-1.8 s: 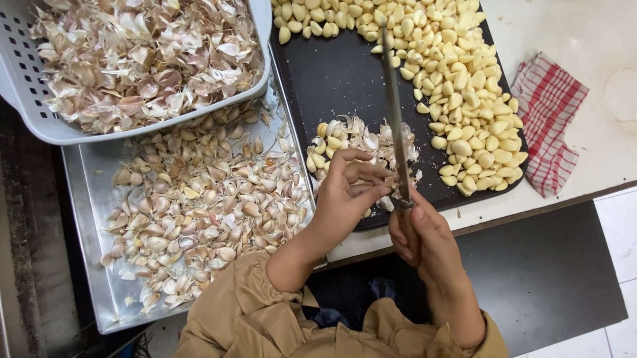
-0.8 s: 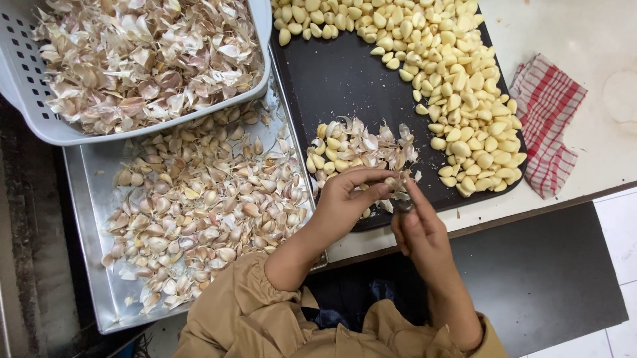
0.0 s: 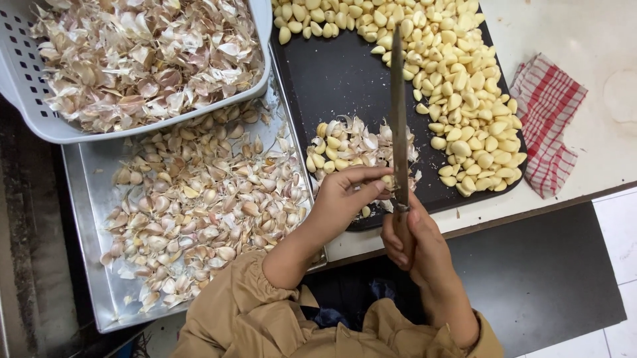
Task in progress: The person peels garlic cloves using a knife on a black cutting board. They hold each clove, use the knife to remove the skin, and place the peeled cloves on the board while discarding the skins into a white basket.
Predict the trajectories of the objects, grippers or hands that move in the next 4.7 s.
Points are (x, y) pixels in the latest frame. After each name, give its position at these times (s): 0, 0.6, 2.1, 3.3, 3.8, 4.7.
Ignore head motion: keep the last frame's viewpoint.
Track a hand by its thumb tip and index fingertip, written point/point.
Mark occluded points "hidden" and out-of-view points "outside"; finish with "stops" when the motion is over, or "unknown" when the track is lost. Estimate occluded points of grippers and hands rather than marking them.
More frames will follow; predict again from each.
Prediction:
long knife with wooden handle: (399, 144) (409, 138) (364, 164) (346, 160) (364, 155) (424, 142)
garlic clove: (388, 181) hidden (365, 198) (361, 199) (362, 190) (358, 181)
left hand: (381, 185)/(392, 171) (374, 181)/(382, 168) (362, 207)/(362, 191) (359, 208)/(357, 195) (359, 201)/(361, 181) (352, 203)/(355, 194)
right hand: (416, 207)/(388, 180) (420, 198)/(407, 170) (393, 227)/(384, 191) (379, 229)/(369, 197) (381, 219)/(370, 190) (417, 206)/(417, 178)

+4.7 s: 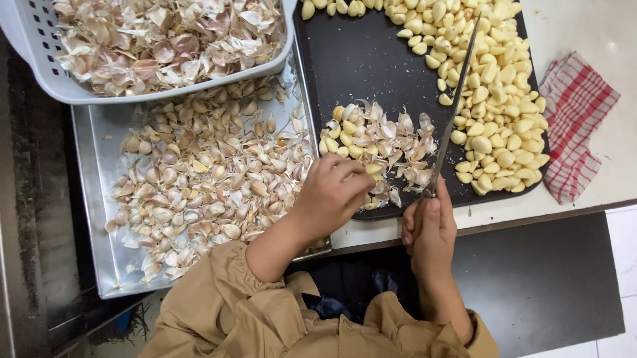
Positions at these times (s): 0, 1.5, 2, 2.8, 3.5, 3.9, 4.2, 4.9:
long knife with wooden handle: (446, 134) (370, 153) (389, 154) (421, 135) (387, 143) (392, 141) (398, 144) (438, 137)
left hand: (365, 191)/(369, 182) (372, 192)/(374, 184) (373, 196)/(376, 191) (370, 186)/(378, 171) (370, 186)/(378, 174) (371, 189)/(380, 177) (370, 186)/(383, 172) (359, 174)/(360, 164)
right hand: (432, 199)/(434, 171) (395, 224)/(389, 188) (407, 216)/(380, 187) (421, 201)/(396, 176) (398, 215)/(388, 180) (403, 212)/(384, 181) (408, 208)/(372, 191) (433, 195)/(419, 168)

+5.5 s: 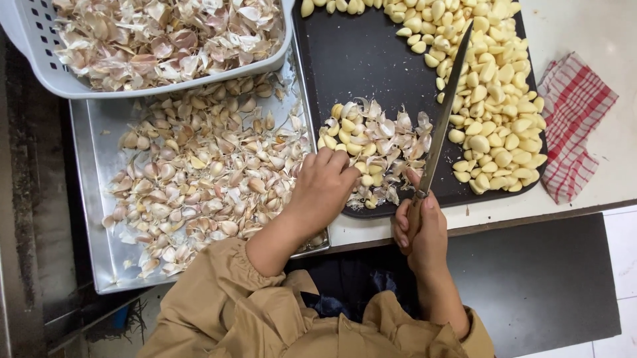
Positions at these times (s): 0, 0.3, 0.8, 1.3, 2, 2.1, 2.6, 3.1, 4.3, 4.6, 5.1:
long knife with wooden handle: (438, 137) (438, 137) (430, 137) (414, 137) (362, 137) (362, 136) (366, 129) (399, 126) (371, 140) stops
garlic clove: hidden hidden hidden hidden (364, 170) (364, 170) (363, 168) hidden (376, 174) stops
left hand: (353, 183)/(354, 174) (346, 166)/(348, 157) (357, 184)/(357, 172) (356, 185)/(362, 164) (365, 176)/(367, 161) (364, 175)/(366, 162) (367, 174)/(366, 165) (367, 166)/(371, 152) (369, 178)/(375, 163) stops
right hand: (431, 195)/(410, 171) (431, 195)/(408, 172) (424, 197)/(406, 172) (413, 201)/(402, 175) (380, 204)/(385, 169) (378, 204)/(383, 170) (377, 197)/(383, 166) (399, 194)/(380, 162) (391, 208)/(390, 169) (387, 207)/(388, 172) (384, 207)/(388, 172)

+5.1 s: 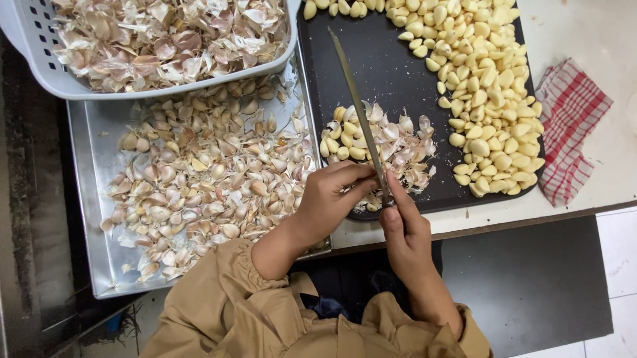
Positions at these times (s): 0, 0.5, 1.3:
long knife with wooden handle: (370, 141) (402, 134) (415, 129)
left hand: (373, 183)/(376, 170) (377, 179)/(388, 166) (377, 181)/(383, 167)
right hand: (387, 211)/(390, 176) (408, 201)/(391, 170) (411, 198)/(397, 170)

